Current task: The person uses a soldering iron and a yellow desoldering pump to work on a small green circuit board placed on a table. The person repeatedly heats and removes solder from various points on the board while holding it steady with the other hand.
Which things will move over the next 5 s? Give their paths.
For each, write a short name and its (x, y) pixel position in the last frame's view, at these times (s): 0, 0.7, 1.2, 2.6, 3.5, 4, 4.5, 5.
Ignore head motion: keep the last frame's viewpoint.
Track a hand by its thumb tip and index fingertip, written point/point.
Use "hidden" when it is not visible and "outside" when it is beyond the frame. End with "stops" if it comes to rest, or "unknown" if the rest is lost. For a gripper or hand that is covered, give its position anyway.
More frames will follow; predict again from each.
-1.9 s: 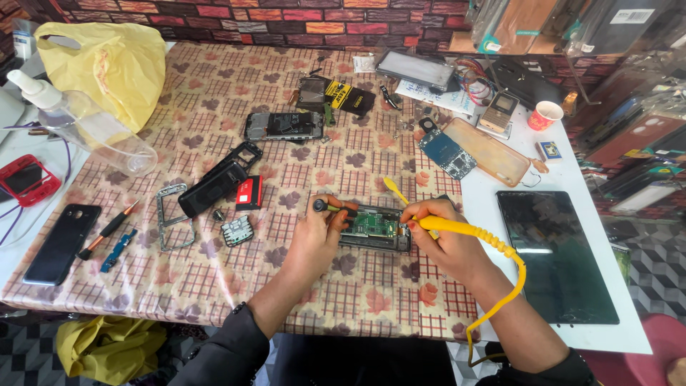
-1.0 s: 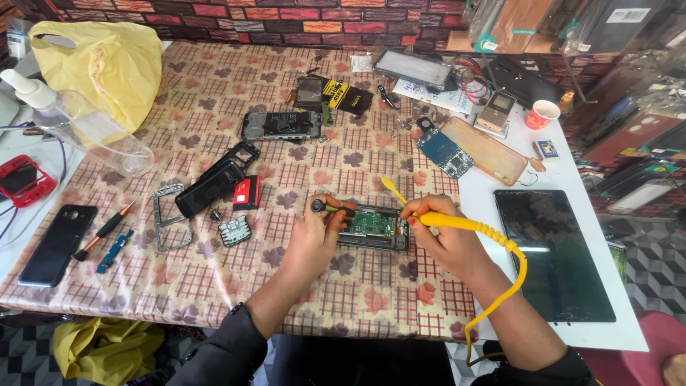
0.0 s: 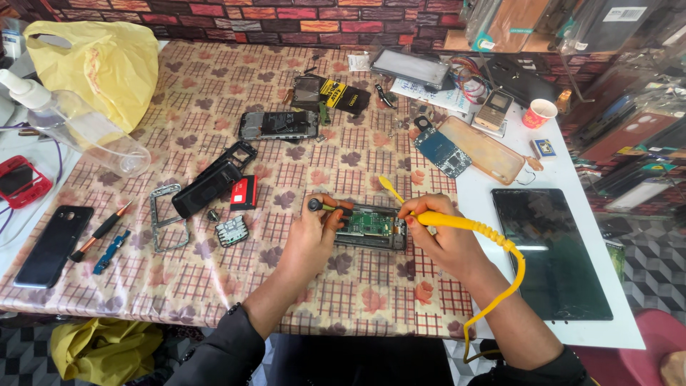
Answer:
yellow soldering iron: (438, 220) (437, 221) (436, 220) (436, 221) (437, 220) (440, 218) (465, 191) (468, 184)
right hand: (410, 222)/(419, 210) (408, 222)/(417, 210) (408, 222)/(417, 211) (409, 222)/(416, 211) (409, 220)/(418, 209) (412, 221)/(419, 209) (442, 191)/(448, 187) (447, 182)/(453, 183)

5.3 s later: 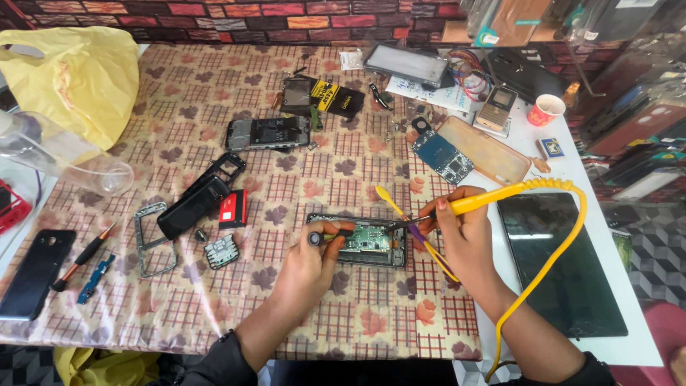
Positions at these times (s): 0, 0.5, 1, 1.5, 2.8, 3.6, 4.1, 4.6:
yellow soldering iron: (465, 205) (460, 211) (458, 212) (458, 212) (442, 233) (439, 240) stops
right hand: (441, 203)/(448, 202) (434, 211)/(441, 209) (432, 211)/(440, 209) (431, 211)/(440, 208) (412, 233)/(423, 223) (409, 241)/(420, 229) stops

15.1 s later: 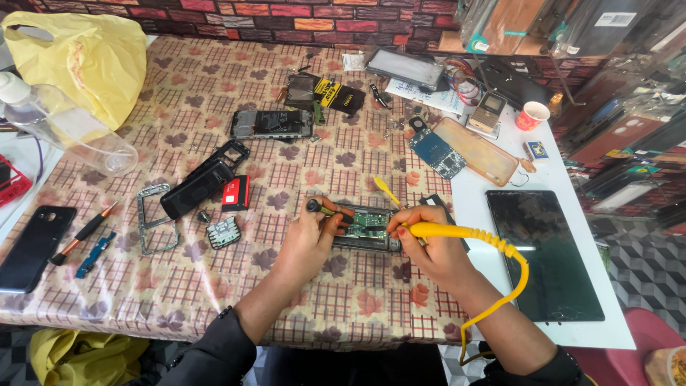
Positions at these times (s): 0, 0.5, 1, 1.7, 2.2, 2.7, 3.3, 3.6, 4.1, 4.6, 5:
yellow soldering iron: (431, 229) (431, 227) (430, 229) (429, 235) (428, 235) (429, 235) (427, 236) (425, 236) (423, 234) (423, 243) (424, 242)
right hand: (403, 231)/(410, 220) (404, 230)/(409, 220) (402, 232)/(409, 220) (399, 236)/(407, 225) (400, 237)/(406, 225) (400, 237)/(406, 225) (399, 238)/(406, 226) (395, 238)/(403, 227) (396, 236)/(402, 222) (393, 246)/(400, 233) (394, 243)/(402, 231)

